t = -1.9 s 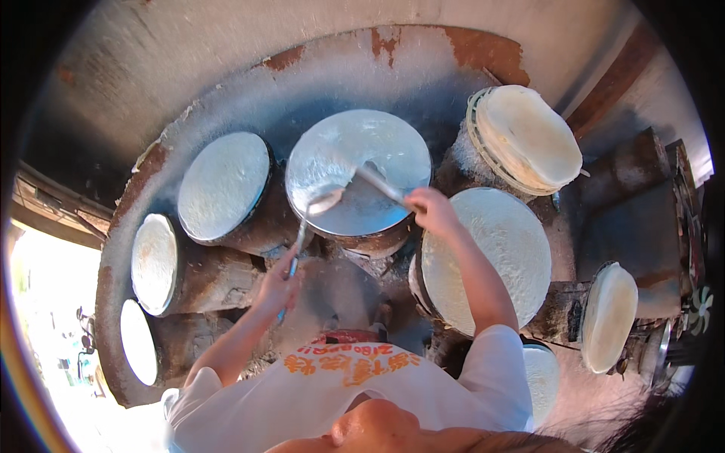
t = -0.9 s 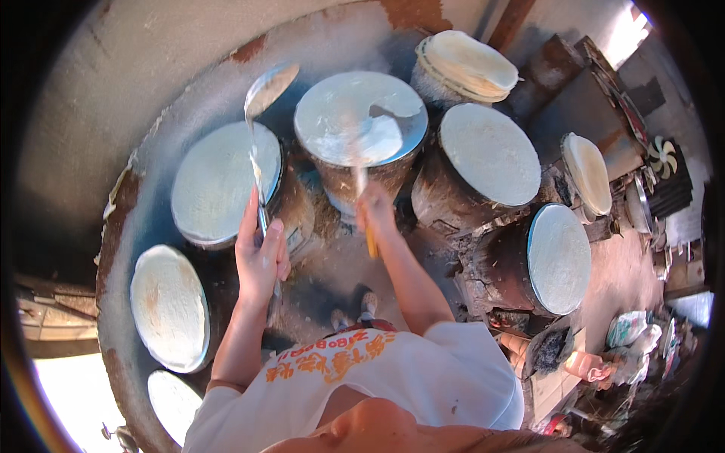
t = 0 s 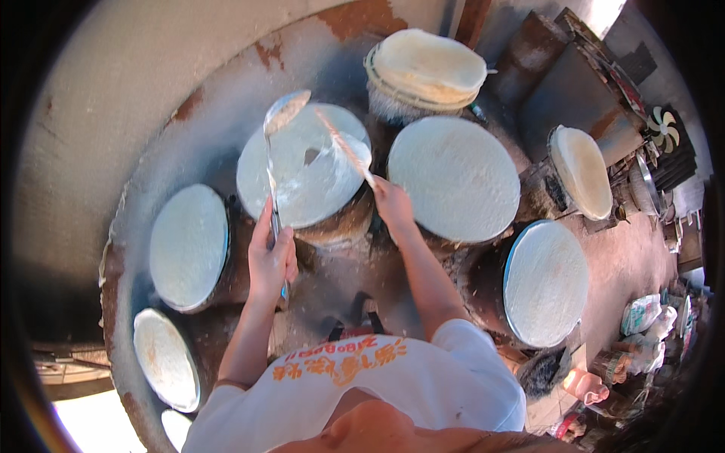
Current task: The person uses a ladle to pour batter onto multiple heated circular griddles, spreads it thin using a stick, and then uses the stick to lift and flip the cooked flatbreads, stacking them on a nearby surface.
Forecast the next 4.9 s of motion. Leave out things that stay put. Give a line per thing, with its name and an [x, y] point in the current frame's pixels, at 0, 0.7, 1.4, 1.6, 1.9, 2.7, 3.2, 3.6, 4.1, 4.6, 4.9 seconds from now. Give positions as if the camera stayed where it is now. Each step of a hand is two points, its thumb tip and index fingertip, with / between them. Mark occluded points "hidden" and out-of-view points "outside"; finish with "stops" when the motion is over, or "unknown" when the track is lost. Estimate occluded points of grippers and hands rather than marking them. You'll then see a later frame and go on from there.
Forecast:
metal ladle: [272, 181] [284, 137] [293, 207] [273, 227] [198, 356] outside outside stops
long flat spreading stick: [353, 156] [347, 180] [323, 205] [339, 166] [333, 227] [236, 427] [179, 401] [169, 402] [157, 432] outside outside
thin round flatbread: [176, 428] [176, 428] [176, 428] [176, 428] [176, 428] [176, 428] [176, 428] [176, 428] [176, 428] outside outside
left hand: [289, 230]/[271, 201] [271, 161]/[271, 179] [302, 205]/[304, 210] [271, 237]/[272, 253] [230, 359]/[245, 385] outside outside outside outside outside outside
right hand: [377, 188]/[376, 176] [375, 218]/[372, 204] [350, 235]/[346, 229] [366, 205]/[369, 195] [370, 248]/[363, 244] [235, 419]/[236, 416] [188, 389]/[182, 384] [171, 384]/[167, 382] [172, 420]/[171, 415] [168, 450]/[164, 447] [166, 446]/[161, 442]

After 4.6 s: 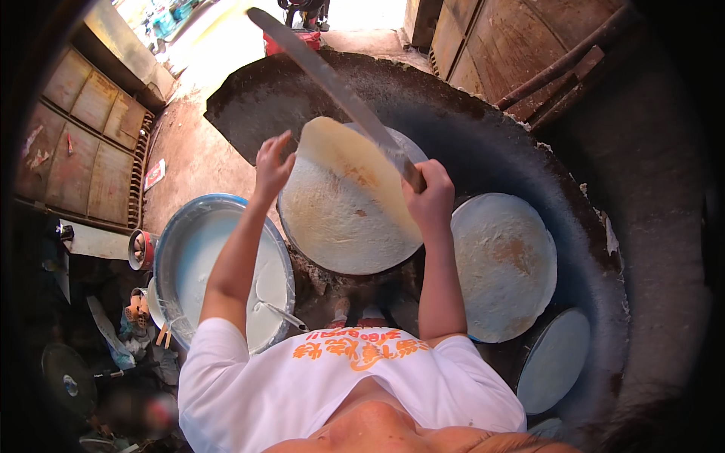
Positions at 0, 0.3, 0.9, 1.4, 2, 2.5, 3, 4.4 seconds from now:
long flat spreading stick: [346, 100] [421, 129] [601, 280] [555, 227] [500, 294] [607, 369] outside outside
thin round flatbread: [346, 198] [348, 210] [495, 283] [492, 269] [518, 289] [548, 366] outside outside
thin round flatbread: [503, 267] [503, 267] hidden hidden [495, 253] [540, 352] outside hidden
left hand: [291, 151]/[288, 136] [272, 155]/[275, 152] [517, 183]/[515, 179] [497, 199]/[499, 189] [492, 196]/[502, 188] [569, 302]/[579, 292] outside outside
right hand: [406, 175]/[416, 174] [427, 210]/[442, 211] [559, 302]/[564, 306] [540, 277]/[547, 282] [523, 316]/[535, 312] [558, 396]/[561, 394] outside outside

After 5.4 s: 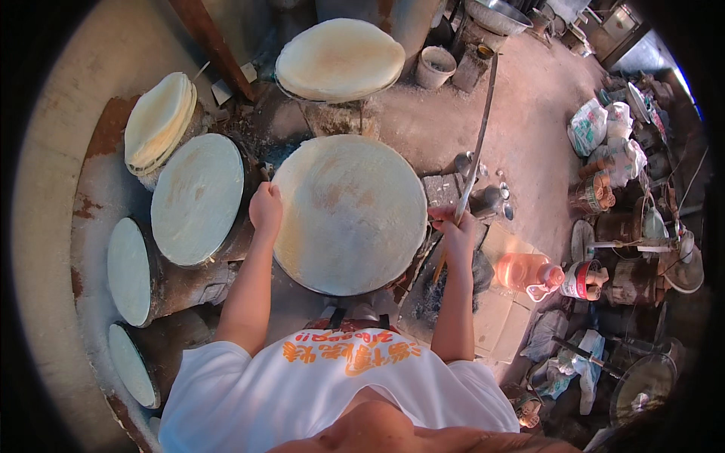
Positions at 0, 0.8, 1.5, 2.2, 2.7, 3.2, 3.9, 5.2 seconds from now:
long flat spreading stick: [476, 164] [456, 180] [493, 277] [495, 244] [465, 219] [288, 185] [232, 134] [237, 30]
thin round flatbread: [349, 214] [338, 222] [336, 240] [323, 23] [332, 44] [276, 54] stops
thin round flatbread: [197, 198] [197, 198] [197, 198] [197, 198] [197, 198] [197, 198] [197, 198] [160, 131]
left hand: [277, 186]/[273, 186] [282, 235]/[264, 199] [316, 222]/[315, 221] [274, 6]/[275, 6] [302, 77]/[301, 76] [121, 187]/[131, 184] [121, 233]/[131, 231] [116, 110]/[106, 83]
right hand: [447, 223]/[440, 210] [435, 219]/[443, 225] [455, 297]/[458, 306] [453, 276]/[454, 283] [429, 257]/[431, 265] [329, 219]/[334, 200] [262, 145]/[269, 133] [241, 69]/[248, 61]

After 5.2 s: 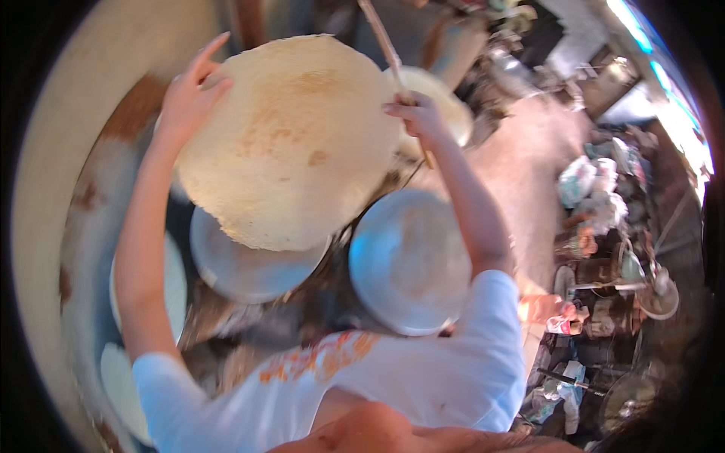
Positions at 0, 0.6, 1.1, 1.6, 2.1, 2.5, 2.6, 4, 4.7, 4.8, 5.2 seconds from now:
long flat spreading stick: [395, 70] [488, 113] [373, 268] [224, 438] outside outside outside outside outside outside outside
thin round flatbread: [289, 142] [420, 117] [407, 130] stops
left hand: [230, 84]/[228, 39] [369, 134]/[374, 130] [270, 343]/[259, 329] outside outside outside outside outside outside outside outside
right hand: [391, 112]/[393, 106] [464, 151]/[460, 144] [394, 172]/[389, 171] [291, 435]/[292, 438] outside outside outside outside outside outside outside

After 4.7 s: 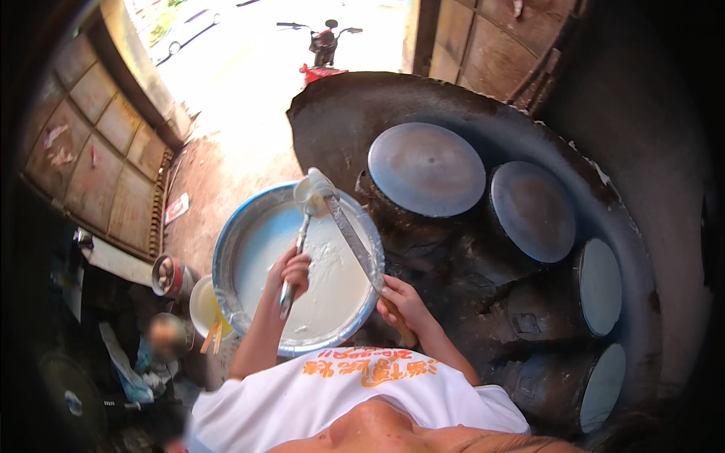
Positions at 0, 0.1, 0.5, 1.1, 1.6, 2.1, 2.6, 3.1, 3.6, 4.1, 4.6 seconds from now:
metal ladle: [304, 230] [316, 215] [465, 174] [572, 225] [560, 191] [542, 183] [524, 166] [508, 188] [542, 186] [529, 192] [509, 217]
long flat spreading stick: [362, 255] [378, 244] [513, 212] [557, 272] [576, 247] [570, 236] [571, 221] [550, 207] [546, 211] [569, 227] [543, 209]
left hand: [295, 242]/[292, 254] [303, 246]/[309, 229] [449, 193]/[450, 194] [568, 233]/[572, 228] [541, 199]/[551, 192] [526, 197]/[536, 186] [513, 189]/[519, 170] [507, 211]/[502, 193] [538, 215]/[533, 196] [534, 231]/[521, 204] [510, 253]/[502, 228]
right hand: [384, 286]/[374, 274] [400, 293]/[387, 279] [506, 263]/[504, 245] [539, 291]/[549, 284] [555, 276]/[566, 267] [549, 267]/[557, 257] [561, 255]/[563, 246] [556, 241]/[553, 235] [560, 236]/[559, 235] [575, 236]/[573, 230] [559, 229]/[556, 220]

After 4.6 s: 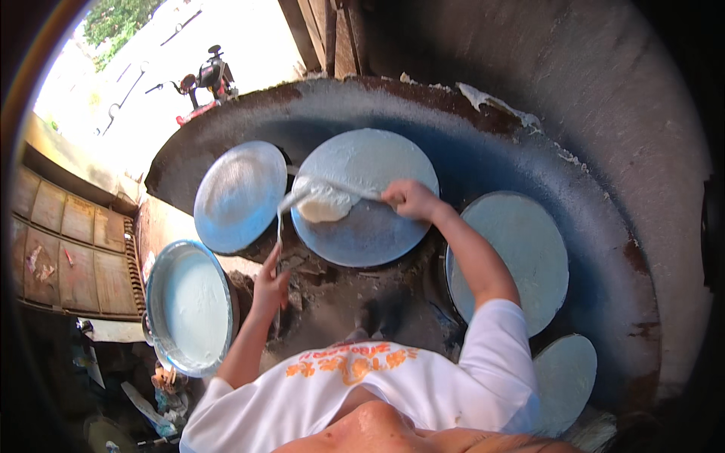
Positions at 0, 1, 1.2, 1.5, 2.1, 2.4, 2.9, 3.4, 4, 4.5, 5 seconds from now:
metal ladle: [280, 232] [221, 229] [202, 243] [168, 298] [151, 338] [211, 252] [300, 211] [331, 194] [306, 223] [238, 191] [249, 176]
long flat spreading stick: [357, 191] [295, 224] [307, 240] [341, 260] [390, 263] [384, 285] [428, 244] [395, 233] [401, 231] [311, 235] [278, 207]
left hand: [287, 275]/[278, 247] [216, 257]/[224, 230] [200, 265]/[206, 239] [155, 332]/[174, 303] [144, 371]/[145, 350] [197, 310]/[209, 275] [278, 251]/[292, 216] [333, 190]/[320, 200] [295, 221]/[284, 234] [237, 192]/[228, 204] [250, 190]/[254, 173]
right hand: [396, 205]/[387, 195] [293, 240]/[296, 234] [298, 259]/[303, 255] [331, 275]/[340, 269] [384, 288]/[391, 276] [385, 326]/[390, 313] [415, 286]/[426, 271] [406, 269]/[411, 255] [387, 284]/[400, 270] [318, 283]/[327, 265] [278, 244]/[281, 228]

